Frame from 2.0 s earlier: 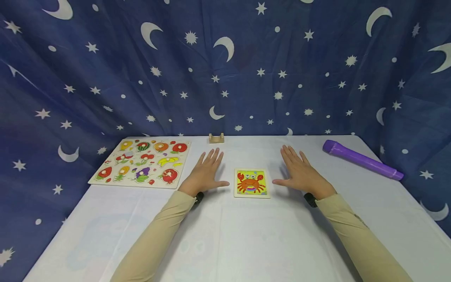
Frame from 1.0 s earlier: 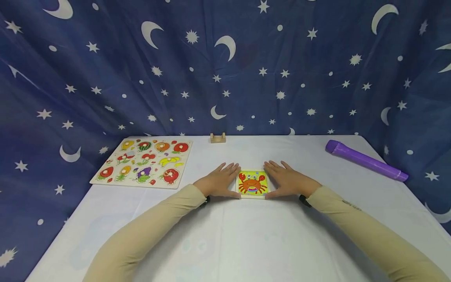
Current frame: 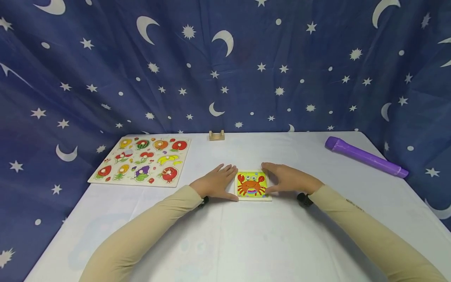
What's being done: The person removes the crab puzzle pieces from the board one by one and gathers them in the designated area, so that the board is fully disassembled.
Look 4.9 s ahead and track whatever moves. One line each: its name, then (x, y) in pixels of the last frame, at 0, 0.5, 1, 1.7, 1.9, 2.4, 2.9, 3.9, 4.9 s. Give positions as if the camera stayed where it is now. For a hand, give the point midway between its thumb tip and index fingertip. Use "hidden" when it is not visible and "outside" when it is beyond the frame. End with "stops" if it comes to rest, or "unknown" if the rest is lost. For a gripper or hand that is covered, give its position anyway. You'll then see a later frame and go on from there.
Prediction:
right hand: (262, 179) (258, 174) (258, 175) (253, 179) (252, 179) (247, 178) stops

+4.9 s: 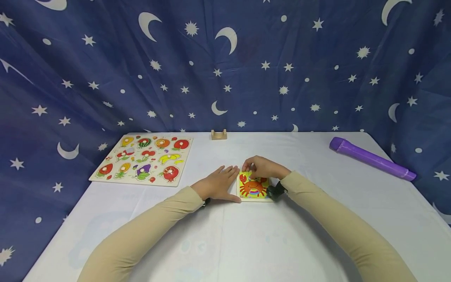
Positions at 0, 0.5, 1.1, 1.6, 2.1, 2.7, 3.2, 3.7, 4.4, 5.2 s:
yellow puzzle piece with red crab claw: (244, 177) (243, 177) (243, 176) (244, 176) (244, 177) (247, 175) (266, 151) (264, 147) (267, 148) (271, 148)
right hand: (246, 176) (245, 176) (243, 178) (245, 177) (245, 177) (249, 175) (266, 152) (266, 147) (269, 148) (273, 148)

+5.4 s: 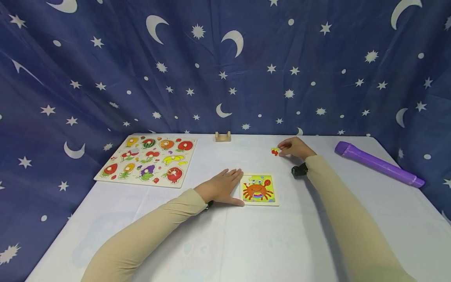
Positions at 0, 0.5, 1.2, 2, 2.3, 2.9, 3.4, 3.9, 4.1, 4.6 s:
yellow puzzle piece with crab eyes: (256, 179) (256, 179) (256, 180) (256, 180) (256, 179) (256, 179) (256, 180) (255, 179) (255, 178) (268, 170)
right hand: (278, 151) (273, 161) (252, 181) (253, 182) (253, 182) (256, 180) (256, 180) (257, 179) (257, 178) (270, 172)

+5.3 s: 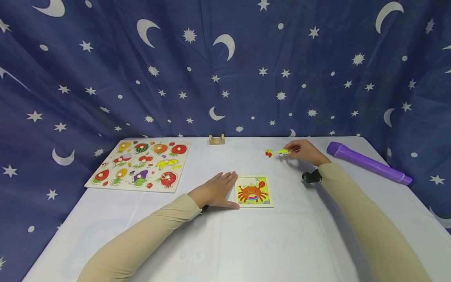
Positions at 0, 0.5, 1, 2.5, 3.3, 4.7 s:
yellow puzzle piece with crab eyes: (283, 152) (281, 152) (277, 153) (269, 152) (280, 153) (274, 152)
right hand: (285, 154) (281, 153) (274, 153) (264, 154) (279, 153) (275, 154)

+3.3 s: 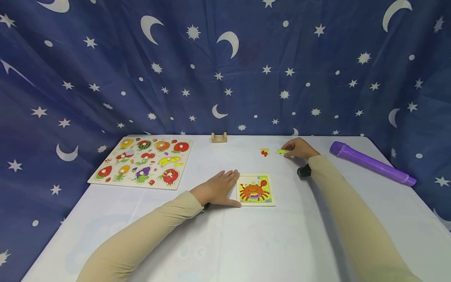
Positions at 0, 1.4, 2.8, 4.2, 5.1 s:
right hand: (282, 152) (277, 153) (260, 181) (260, 184) (264, 181)

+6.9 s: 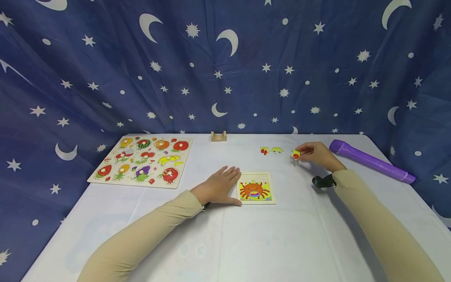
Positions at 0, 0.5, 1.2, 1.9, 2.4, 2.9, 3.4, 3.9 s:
right hand: (295, 155) (292, 150) (289, 150) (289, 151) (283, 149) (257, 173) (247, 188) (246, 188)

